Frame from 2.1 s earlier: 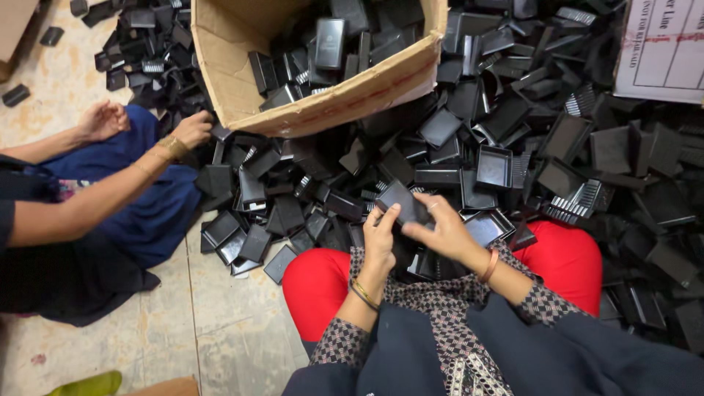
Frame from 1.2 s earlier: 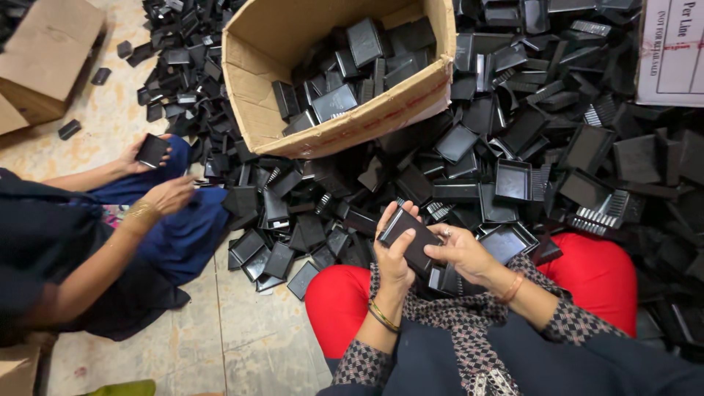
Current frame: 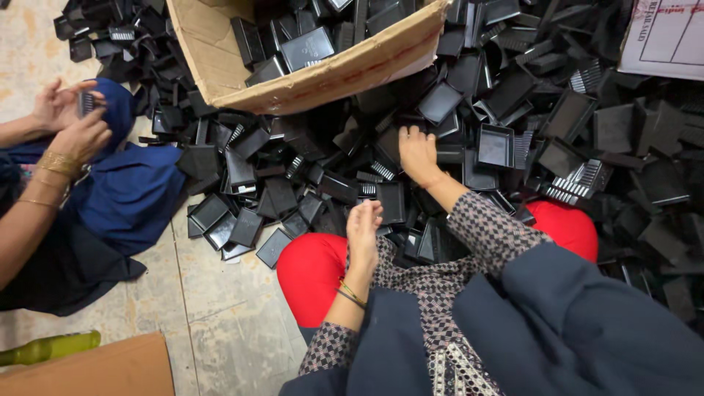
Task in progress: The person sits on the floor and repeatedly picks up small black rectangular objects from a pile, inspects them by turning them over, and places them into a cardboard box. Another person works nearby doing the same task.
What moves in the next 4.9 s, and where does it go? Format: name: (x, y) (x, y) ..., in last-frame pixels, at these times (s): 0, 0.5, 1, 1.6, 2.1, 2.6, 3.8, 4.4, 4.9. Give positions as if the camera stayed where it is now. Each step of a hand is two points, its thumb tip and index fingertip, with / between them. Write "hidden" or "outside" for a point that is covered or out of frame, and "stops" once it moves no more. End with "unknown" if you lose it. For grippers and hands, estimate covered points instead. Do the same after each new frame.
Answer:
black plastic case base: hidden (376, 205) (398, 227) (389, 212) (386, 209) hidden hidden hidden hidden
black plastic case lid: hidden hidden (398, 177) (395, 204) (389, 202) hidden hidden hidden hidden
black plastic case base: hidden hidden hidden hidden hidden hidden (394, 221) (387, 212) (388, 208)
black plastic case lid: hidden hidden hidden hidden hidden hidden (423, 221) (393, 206) (390, 201)
left hand: (365, 206)/(372, 205) (364, 183)/(356, 169) (386, 193)/(395, 189) (351, 183)/(377, 173) (385, 191)/(372, 162) (346, 194)/(344, 182) (400, 199)/(404, 199) (349, 182)/(375, 174) (391, 196)/(374, 163)
right hand: (400, 146)/(403, 128) (396, 170)/(399, 161) (423, 183)/(429, 152) (395, 225)/(393, 192) (403, 208)/(394, 194) (383, 16)/(392, 13) (408, 191)/(403, 183) (396, 227)/(392, 197) (407, 207)/(399, 196)

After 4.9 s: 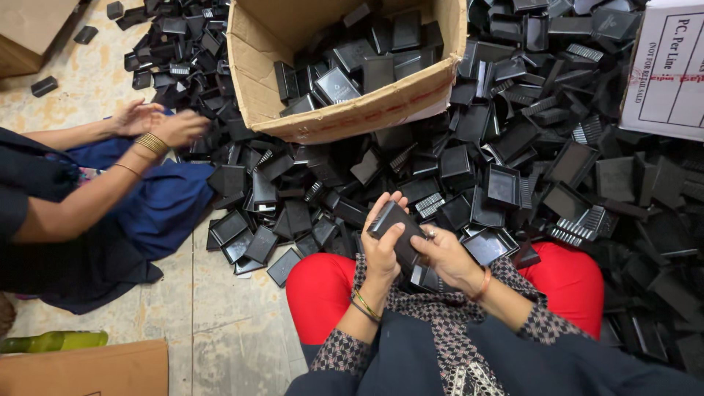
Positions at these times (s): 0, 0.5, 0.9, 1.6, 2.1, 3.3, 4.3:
black plastic case lid: hidden hidden hidden hidden (458, 210) (402, 247) hidden
left hand: (400, 224)/(387, 193) (356, 229)/(352, 220) (387, 233)/(383, 227) (384, 228)/(386, 224) (386, 222)/(401, 230) (401, 237)/(390, 213) (368, 226)/(376, 223)
right hand: (415, 237)/(409, 227) (407, 113)/(411, 102) (415, 200)/(414, 200) (486, 163)/(486, 143) (451, 234)/(463, 206) (417, 252)/(409, 237) (396, 20)/outside

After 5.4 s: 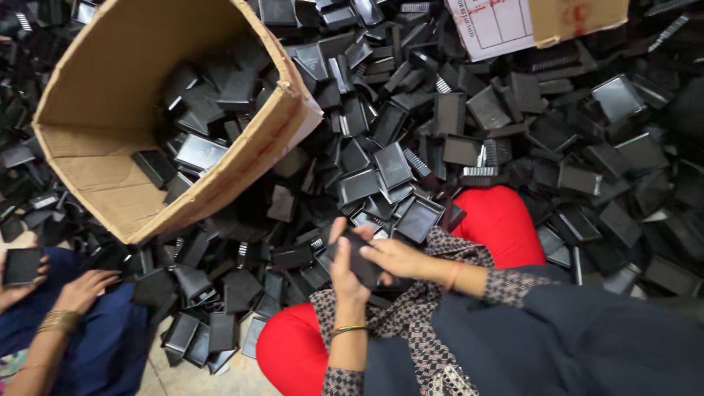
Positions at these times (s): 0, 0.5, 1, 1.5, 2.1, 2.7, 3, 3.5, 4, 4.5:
black plastic case base: (359, 259) (338, 284) (358, 272) (360, 257) (344, 261) hidden hidden hidden hidden hidden
black plastic case lid: hidden hidden hidden (350, 223) (345, 253) hidden hidden hidden hidden hidden
left hand: (340, 244)/(335, 226) (307, 264)/(317, 262) (335, 242)/(346, 244) (325, 231)/(339, 218) (304, 248)/(328, 237) (250, 287)/(264, 263) (301, 266)/(312, 258) (371, 245)/(368, 239) (333, 249)/(356, 229) (378, 270)/(371, 265)
right hand: (367, 246)/(369, 251) (398, 186)/(394, 167) (421, 191)/(417, 179) (362, 244)/(354, 209) (368, 272)/(354, 245) (300, 118)/(301, 104) (403, 188)/(383, 174) (401, 208)/(400, 182) (362, 215)/(361, 202) (416, 185)/(415, 169)

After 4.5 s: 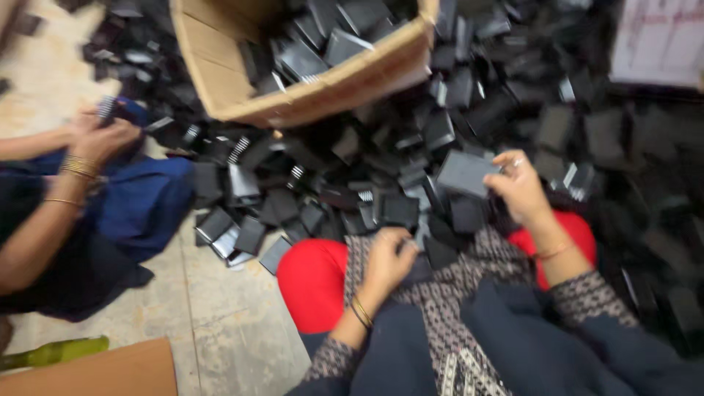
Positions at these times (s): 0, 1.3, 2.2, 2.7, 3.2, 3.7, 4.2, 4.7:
black plastic case lid: (468, 174) (460, 242) (401, 209) (402, 227) (402, 233) (387, 230) hidden hidden
left hand: (411, 244)/(406, 237) (403, 231)/(385, 220) (353, 203)/(377, 187) (360, 204)/(388, 199) (357, 204)/(387, 206) (337, 199)/(367, 216) (288, 204)/(308, 188) (371, 199)/(359, 194)
right hand: (483, 182)/(488, 166) (458, 261)/(471, 227) (396, 226)/(396, 199) (405, 255)/(400, 218) (414, 260)/(402, 222) (403, 257)/(396, 225) (370, 80)/(376, 74) (389, 222)/(396, 217)

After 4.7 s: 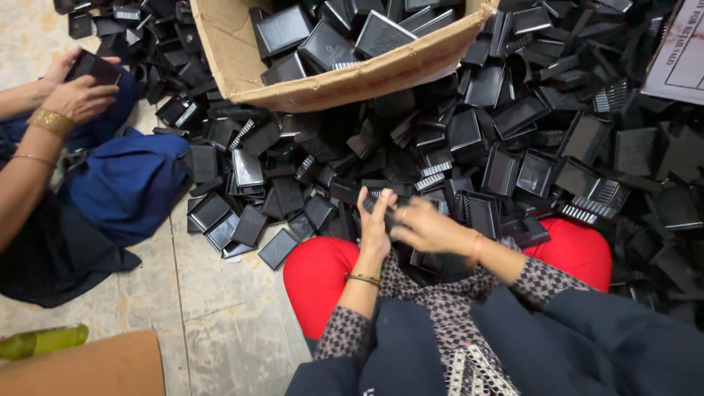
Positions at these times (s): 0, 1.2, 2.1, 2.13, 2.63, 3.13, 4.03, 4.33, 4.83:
open brown cardboard box: (339, 48) (339, 48) (339, 48) (339, 48) (339, 48) (339, 48) outside outside (322, 12)
black plastic case base: (382, 213) (409, 231) (404, 207) (405, 208) (412, 218) hidden hidden hidden hidden
black plastic case lid: hidden (431, 208) (407, 200) (408, 202) (414, 212) hidden hidden hidden hidden
black plastic case lid: hidden hidden hidden hidden hidden hidden (355, 18) outside (410, 176)
left hand: (380, 196)/(365, 188) (414, 193)/(416, 195) (407, 188)/(393, 163) (406, 189)/(392, 163) (397, 193)/(396, 189) (297, 132)/(280, 136) (278, 55)/(258, 51) (314, 25)/(300, 5) (378, 171)/(382, 161)
right hand: (399, 221)/(406, 217) (436, 196)/(440, 185) (427, 218)/(426, 186) (433, 213)/(429, 184) (433, 212)/(427, 192) outside (368, 32)/(371, 12) (366, 3)/outside (411, 185)/(419, 159)

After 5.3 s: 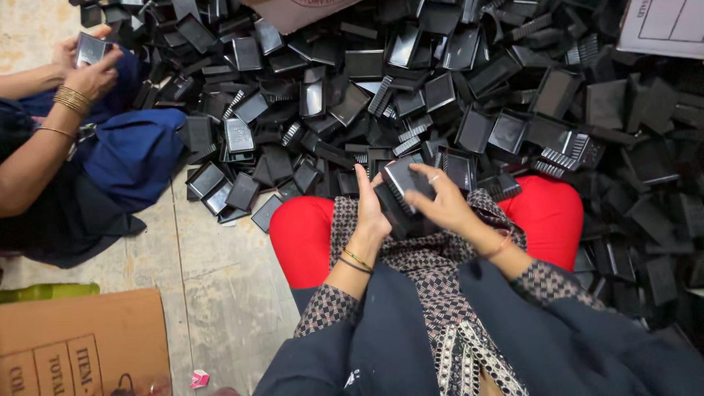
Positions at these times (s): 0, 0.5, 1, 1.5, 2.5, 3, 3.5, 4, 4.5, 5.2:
black plastic case lid: (407, 181) (408, 206) (393, 204) hidden hidden hidden hidden hidden hidden hidden
bunch of black plastic case halves: hidden hidden hidden hidden hidden (426, 62) (410, 71) (411, 109) (443, 134) hidden
left hand: (356, 166)/(396, 162) (356, 172)/(393, 166) (345, 168)/(376, 190) (324, 170)/(346, 165) (393, 174)/(403, 173) (316, 65)/(297, 54) (316, 76)/(317, 59) (357, 105)/(361, 101) (421, 139)/(422, 131) (401, 162)/(399, 156)
right hand: (408, 195)/(413, 164) (406, 226)/(406, 195) (403, 226)/(406, 202) outside (416, 171)/(412, 157) outside (427, 6)/outside (421, 53)/(420, 52) (460, 101)/(456, 90) (483, 150)/(511, 119)

